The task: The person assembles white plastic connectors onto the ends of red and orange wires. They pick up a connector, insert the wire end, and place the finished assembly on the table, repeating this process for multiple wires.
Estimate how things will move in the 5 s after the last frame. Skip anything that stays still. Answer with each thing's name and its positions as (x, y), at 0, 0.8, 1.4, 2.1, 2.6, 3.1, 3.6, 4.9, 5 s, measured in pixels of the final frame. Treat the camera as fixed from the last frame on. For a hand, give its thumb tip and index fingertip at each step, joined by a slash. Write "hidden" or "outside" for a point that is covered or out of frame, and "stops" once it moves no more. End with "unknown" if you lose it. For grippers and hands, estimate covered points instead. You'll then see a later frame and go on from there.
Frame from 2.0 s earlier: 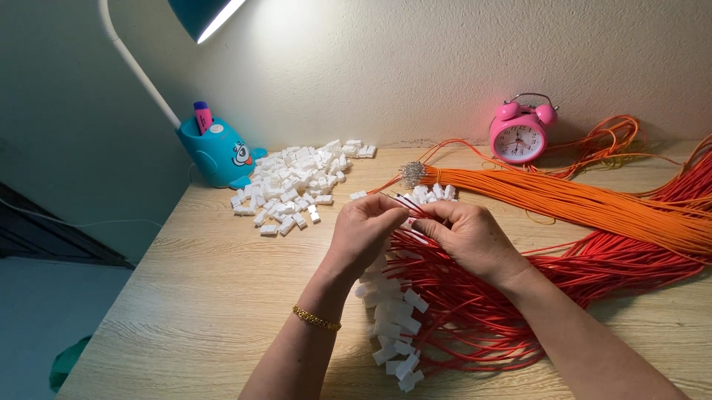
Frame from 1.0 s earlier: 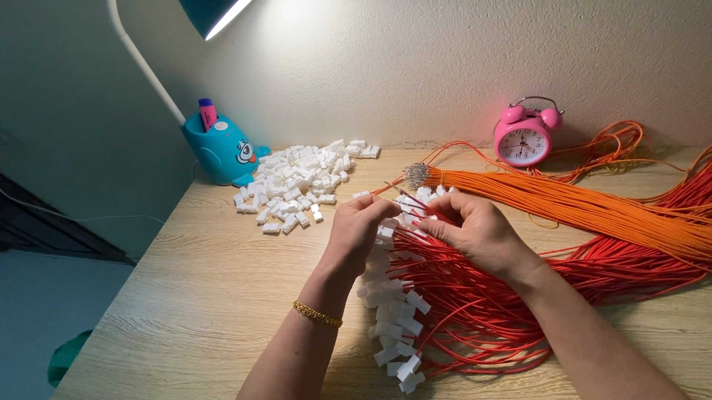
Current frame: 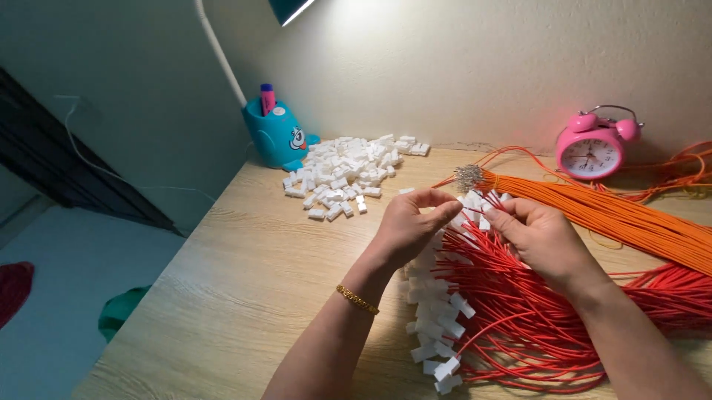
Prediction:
white plastic connector: (362, 208) (390, 194) (417, 181) (444, 192) (446, 194) (452, 200) (457, 205) hidden hidden
left hand: (461, 205)/(459, 208) (383, 206)/(385, 193) (418, 189)/(423, 164) (444, 192)/(435, 177) (446, 195)/(437, 179) (458, 201)/(447, 187) (468, 208)/(455, 194) (463, 205)/(466, 198) (464, 205)/(467, 197)

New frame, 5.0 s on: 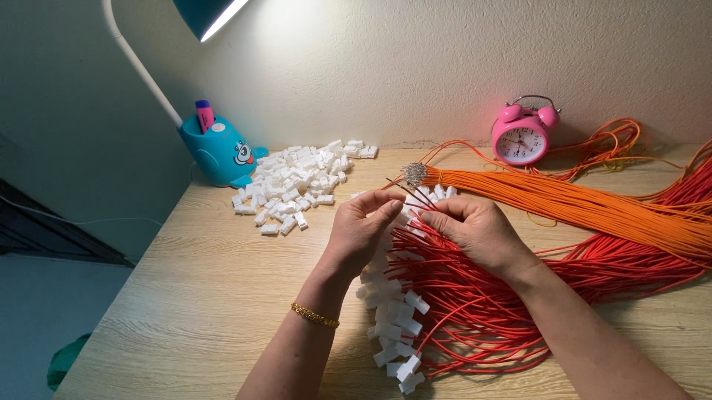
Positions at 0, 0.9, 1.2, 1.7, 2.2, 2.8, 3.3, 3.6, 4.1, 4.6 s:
small bunch of red wires: (425, 206) (429, 204) (443, 194) (442, 199) stops
white plastic connector: (325, 200) (325, 200) (325, 200) (337, 198) (351, 196) (384, 192) (387, 193) (389, 194) (396, 199) (400, 202)
left hand: (407, 204)/(410, 197) (400, 201)/(404, 200) (320, 186)/(324, 175) (327, 210)/(334, 209) (351, 197)/(353, 181) (378, 195)/(378, 175) (381, 195)/(381, 177) (382, 197)/(383, 177) (392, 203)/(395, 183) (395, 204)/(399, 185)
right hand: (419, 212)/(418, 215) (432, 211)/(428, 215) (436, 204)/(433, 212) (424, 206)/(430, 217) (427, 207)/(432, 219) (424, 208)/(430, 222) (430, 209)/(434, 217) (428, 212)/(434, 217) (428, 212)/(431, 216) (427, 218)/(431, 222)

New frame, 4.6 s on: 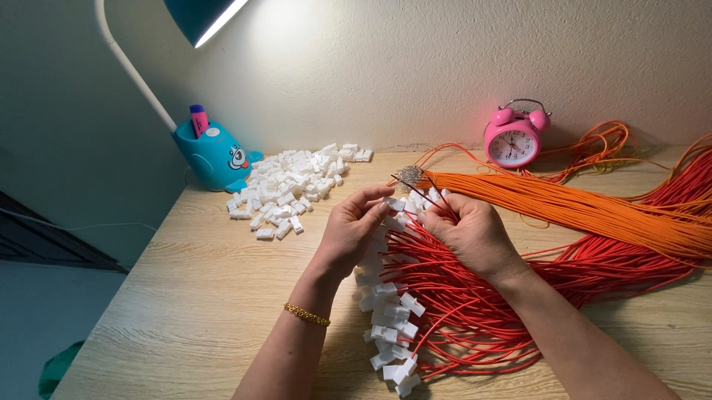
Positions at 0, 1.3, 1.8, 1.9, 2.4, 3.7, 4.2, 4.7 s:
small bunch of red wires: (434, 203) (412, 209) (415, 207) (426, 203) (424, 203) (429, 206) stops
left hand: (390, 207)/(394, 188) (383, 189)/(389, 183) (374, 188)/(378, 186) (324, 175)/(325, 164) (312, 224)/(292, 227) (372, 213)/(370, 189) (376, 213)/(376, 190) (377, 213)/(379, 188)
right hand: (421, 220)/(426, 224) (411, 216)/(407, 223) (420, 211)/(421, 205) (427, 206)/(428, 208) (429, 206)/(425, 214) (426, 210)/(429, 223) (425, 213)/(430, 224) (424, 217)/(429, 226)

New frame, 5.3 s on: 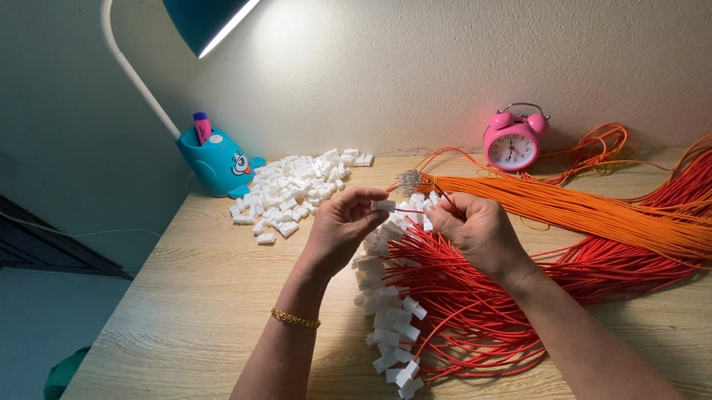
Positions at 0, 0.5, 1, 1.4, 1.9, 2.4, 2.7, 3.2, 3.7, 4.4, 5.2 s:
small bunch of red wires: (437, 208) (436, 209) (437, 208) (437, 208) (455, 183) (429, 203) (431, 202) (430, 204) (430, 205) (412, 212) (416, 211)
left hand: (390, 214)/(386, 192) (394, 217)/(390, 196) (399, 222)/(393, 200) (399, 224)/(395, 203) (395, 234)/(391, 213) (319, 194)/(320, 185) (293, 213)/(293, 205) (293, 219)/(285, 216) (296, 219)/(290, 206) (376, 192)/(372, 188) (384, 192)/(380, 193)
right hand: (429, 215)/(432, 225) (426, 217)/(431, 227) (420, 216)/(424, 226) (424, 214)/(426, 223) (451, 186)/(444, 190) (433, 209)/(428, 209) (435, 208)/(431, 210) (433, 210)/(429, 210) (429, 208)/(429, 209) (420, 212)/(416, 223) (426, 220)/(429, 222)

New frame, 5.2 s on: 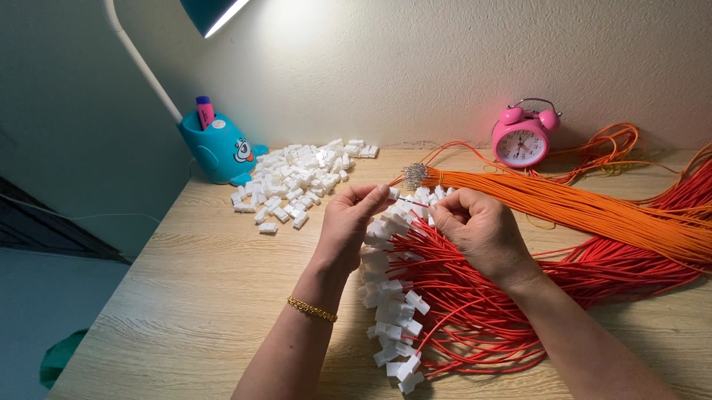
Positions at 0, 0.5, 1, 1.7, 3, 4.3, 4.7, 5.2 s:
bundle of red wires with white connectors: (478, 294) (478, 294) (478, 294) (478, 294) (478, 294) (500, 309) (503, 302) (492, 282)
left hand: (391, 183)/(386, 184) (401, 190)/(391, 192) (400, 192)/(391, 195) (395, 188)/(395, 182) (382, 193)/(379, 183) outside/(449, 397) outside/(426, 396) outside/(425, 360)
right hand: (432, 214)/(435, 216) (432, 215)/(436, 215) (433, 216)/(435, 217) (434, 214)/(436, 216) (461, 187)/(456, 182) (423, 321)/(436, 322) (416, 279)/(426, 260) (431, 360)/(437, 306)

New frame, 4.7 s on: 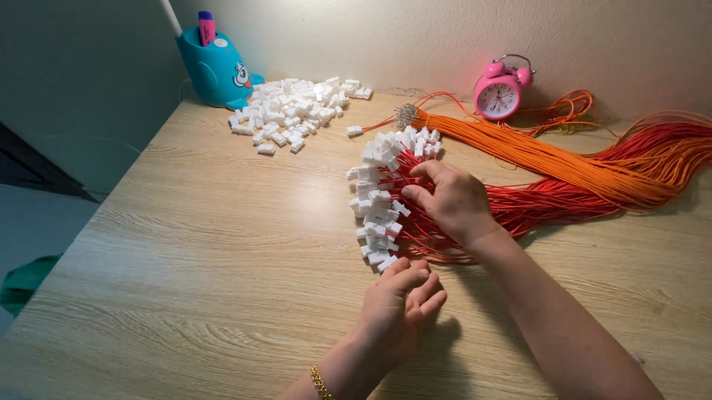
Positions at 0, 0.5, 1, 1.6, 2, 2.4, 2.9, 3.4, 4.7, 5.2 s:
bundle of red wires with white connectors: (473, 209) (464, 202) (463, 200) (471, 201) (464, 200) (463, 207) (464, 223) (471, 252) (483, 251) (487, 243)
left hand: (432, 273)/(407, 270) (419, 275)/(408, 246) (410, 272)/(394, 245) (408, 266)/(390, 243) (405, 265)/(384, 240) (384, 255)/(355, 224) (384, 176)/(359, 136) (396, 162)/(407, 166) (417, 226)/(396, 217) (427, 236)/(403, 228)
right hand: (404, 189)/(413, 176) (409, 258)/(417, 219) (410, 249)/(418, 226) (429, 207)/(423, 207) (413, 235)/(414, 221) (435, 186)/(445, 165) (435, 223)/(440, 202) (440, 272)/(440, 238) (454, 212)/(451, 209) (450, 195)/(454, 192)

